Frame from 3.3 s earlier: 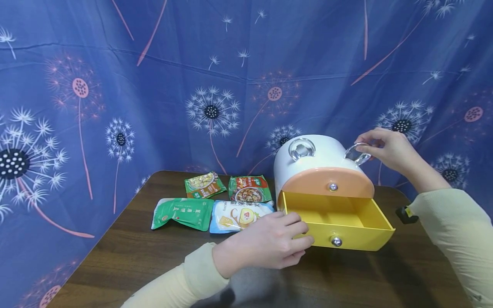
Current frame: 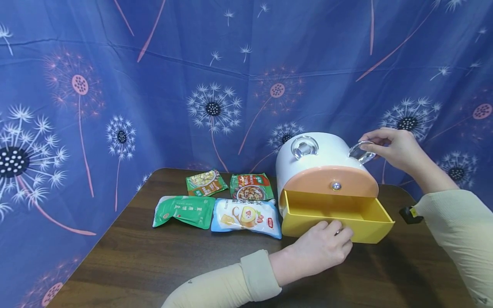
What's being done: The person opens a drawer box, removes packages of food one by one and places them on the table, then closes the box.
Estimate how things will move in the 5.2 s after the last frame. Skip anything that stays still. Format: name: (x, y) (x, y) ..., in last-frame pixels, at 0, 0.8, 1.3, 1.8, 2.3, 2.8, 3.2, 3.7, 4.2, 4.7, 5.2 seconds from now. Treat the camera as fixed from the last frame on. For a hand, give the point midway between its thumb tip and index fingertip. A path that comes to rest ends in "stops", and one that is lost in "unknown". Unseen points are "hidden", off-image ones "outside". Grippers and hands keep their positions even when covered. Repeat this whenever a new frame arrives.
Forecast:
yellow drawer: (337, 219) (334, 214) (332, 212) (330, 210) (330, 209) (329, 207) stops
left hand: (352, 241) (348, 232) (347, 229) (344, 226) (344, 223) (343, 220) (341, 218) (341, 215) (341, 216) (339, 218) (343, 230)

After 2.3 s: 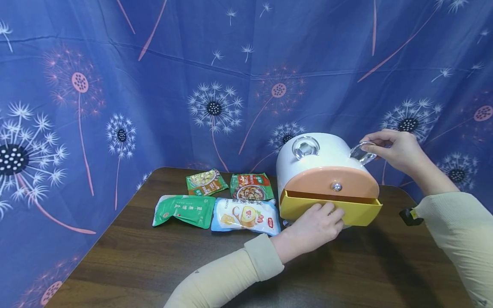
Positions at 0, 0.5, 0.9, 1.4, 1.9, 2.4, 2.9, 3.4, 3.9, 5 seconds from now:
left hand: (345, 224) (344, 221) (342, 219) (342, 216) (342, 216) (340, 219) (344, 231) (340, 233) (337, 235) (336, 235)

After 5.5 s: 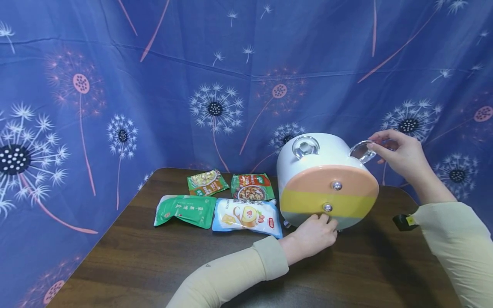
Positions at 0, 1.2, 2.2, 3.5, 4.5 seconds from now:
pale green drawer: (342, 222) (342, 223) (340, 223) (329, 224) (329, 225)

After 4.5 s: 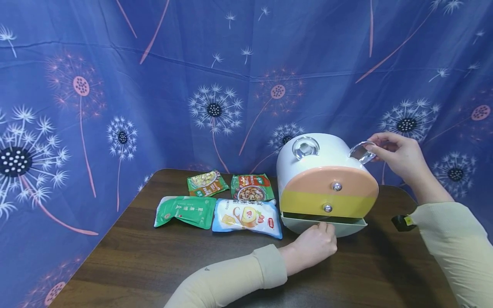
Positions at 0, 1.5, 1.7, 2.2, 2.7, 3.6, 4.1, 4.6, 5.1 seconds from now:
pale green drawer: (327, 225) (327, 230) (328, 231) (329, 235) (330, 238) (330, 240) (331, 241) (331, 240) (334, 243)
left hand: (336, 235) (340, 244) (341, 247) (343, 253) (345, 259) (346, 265) (345, 267) (345, 270) (350, 266)

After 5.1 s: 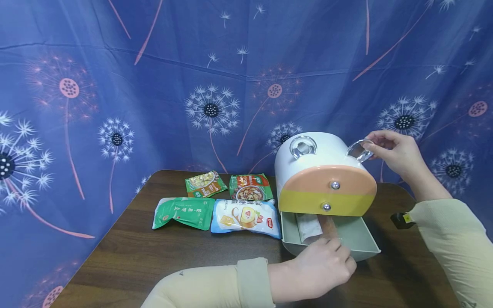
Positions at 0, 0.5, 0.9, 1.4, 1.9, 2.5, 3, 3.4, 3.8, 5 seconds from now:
clear snack packet: (317, 228) (317, 228) (317, 228) (317, 228) (317, 228) (317, 228) (317, 228) (317, 228) (328, 228) (337, 283)
left hand: (350, 266) (347, 242) (346, 237) (334, 239) (332, 242) (332, 246) (333, 246) (336, 246) (336, 246) (341, 244)

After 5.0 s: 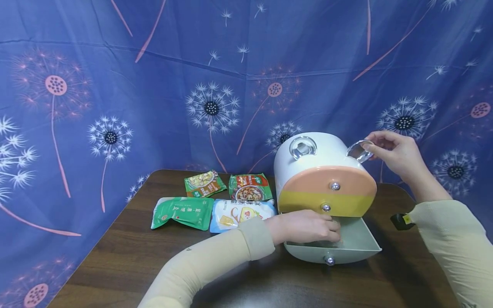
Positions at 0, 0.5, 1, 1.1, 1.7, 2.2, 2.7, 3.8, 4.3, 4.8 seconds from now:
clear snack packet: (330, 242) (330, 237) (331, 234) (331, 234) (333, 233) (335, 237) (333, 229) (331, 217) (328, 209) (321, 203)
left hand: (341, 243) (340, 239) (343, 236) (343, 234) (345, 229) (347, 220) (346, 212) (344, 192) (338, 182) (330, 177)

